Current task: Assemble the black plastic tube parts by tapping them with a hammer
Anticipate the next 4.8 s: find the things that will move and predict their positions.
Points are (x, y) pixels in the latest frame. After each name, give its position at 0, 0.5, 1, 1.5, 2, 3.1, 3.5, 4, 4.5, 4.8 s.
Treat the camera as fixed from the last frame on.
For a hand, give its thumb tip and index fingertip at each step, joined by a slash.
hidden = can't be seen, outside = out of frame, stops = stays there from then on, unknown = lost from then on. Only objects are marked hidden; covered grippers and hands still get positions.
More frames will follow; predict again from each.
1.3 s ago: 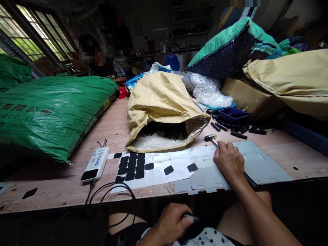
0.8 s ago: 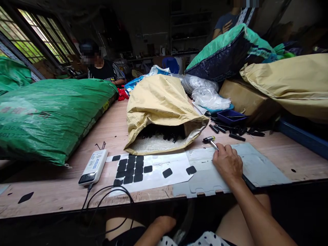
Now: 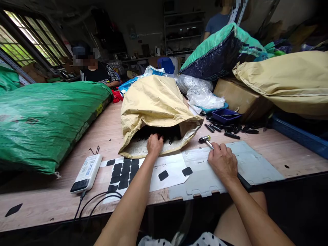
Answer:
small hammer with black handle: (224, 162) (224, 163) (225, 163) (226, 169) (210, 193) (230, 170) stops
black plastic tube part: hidden (154, 147) (182, 168) (182, 166) (179, 168) (182, 168) (181, 168) (181, 169) (182, 166) (179, 165)
left hand: (162, 137)/(161, 137) (156, 150)/(155, 150) (182, 171)/(181, 167) (183, 170)/(182, 166) (183, 171)/(182, 166) (179, 172)/(182, 167) (180, 171)/(181, 167) (183, 170)/(181, 169) (182, 168)/(180, 164) (178, 163)/(180, 162)
right hand: (213, 150)/(213, 145) (213, 151)/(213, 145) (214, 151)/(213, 145) (217, 156)/(213, 150) (201, 180)/(194, 169) (216, 157)/(213, 150) (183, 171)/(181, 165) (185, 171)/(182, 168) (183, 169)/(182, 167) (182, 175)/(181, 166)

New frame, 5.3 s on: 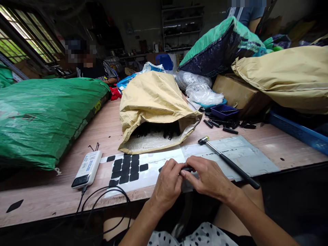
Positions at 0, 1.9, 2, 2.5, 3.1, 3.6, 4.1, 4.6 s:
small hammer with black handle: (228, 162) (228, 163) (228, 163) (228, 162) (227, 162) (228, 163) (229, 161) (220, 171)
black plastic tube part: hidden hidden hidden hidden (170, 147) (180, 159) stops
right hand: (185, 171)/(188, 171) (207, 146)/(210, 143) (206, 146)/(209, 143) (207, 145)/(209, 143) (207, 145)/(209, 143) (208, 146)/(210, 143) (209, 146)/(205, 142) (194, 158)/(190, 151)

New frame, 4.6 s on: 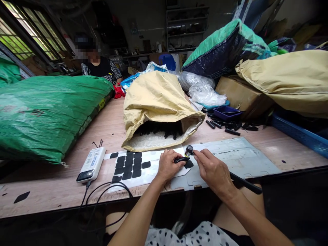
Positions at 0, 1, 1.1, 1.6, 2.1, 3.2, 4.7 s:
small hammer with black handle: (221, 170) (226, 159) (226, 159) (226, 159) (226, 159) (226, 158) (224, 170)
black plastic tube part: (181, 159) (181, 157) (181, 157) (195, 225) hidden hidden hidden
left hand: (184, 162)/(183, 159) (179, 153)/(179, 162) (179, 153)/(179, 161) (194, 226)/(197, 220) unknown
right hand: (196, 158)/(192, 151) (207, 145)/(206, 141) (207, 145)/(206, 141) (207, 145)/(206, 142) (207, 145)/(207, 141) (207, 145)/(207, 143) (203, 152)/(200, 147)

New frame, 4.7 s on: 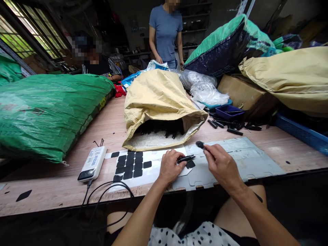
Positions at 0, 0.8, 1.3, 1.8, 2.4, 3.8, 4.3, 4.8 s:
small hammer with black handle: (227, 170) (227, 159) (227, 159) (226, 158) (226, 158) (226, 159) (223, 179) (225, 172)
black plastic tube part: (186, 159) (184, 153) (205, 234) hidden hidden hidden hidden hidden
left hand: (185, 162)/(185, 158) (181, 155)/(183, 156) (201, 234)/(203, 228) (178, 195)/(180, 202) (180, 133)/(178, 135) (185, 163)/(184, 160) stops
right hand: (206, 152)/(202, 146) (208, 144)/(207, 141) (208, 144)/(207, 140) (208, 144)/(207, 141) (208, 144)/(207, 141) (209, 145)/(206, 140) (200, 162)/(194, 156) (204, 155)/(199, 149)

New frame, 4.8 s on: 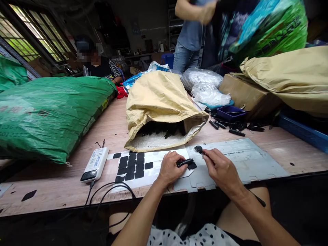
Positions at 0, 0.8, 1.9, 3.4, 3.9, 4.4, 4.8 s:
small hammer with black handle: (227, 174) (234, 165) stops
left hand: (185, 165)/(186, 162) (184, 159)/(186, 162) (184, 159)/(185, 163) (177, 195)/(180, 191) (200, 242)/(201, 239) (184, 134)/(181, 134) (177, 143)/(177, 144)
right hand: (206, 156)/(201, 150) (213, 149)/(211, 145) (213, 149)/(212, 146) stops

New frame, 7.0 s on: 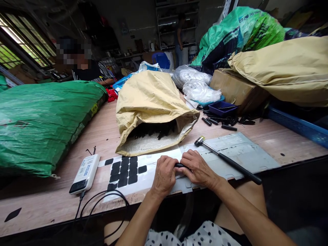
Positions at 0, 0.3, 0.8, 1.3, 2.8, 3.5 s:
small hammer with black handle: (227, 160) (227, 160) (227, 160) (227, 160) (227, 159) (215, 176)
right hand: (177, 168)/(182, 168) (176, 168)/(180, 166) (176, 169)/(182, 171) (183, 165)/(184, 161) (210, 149)/(212, 147) (199, 163)/(194, 161)

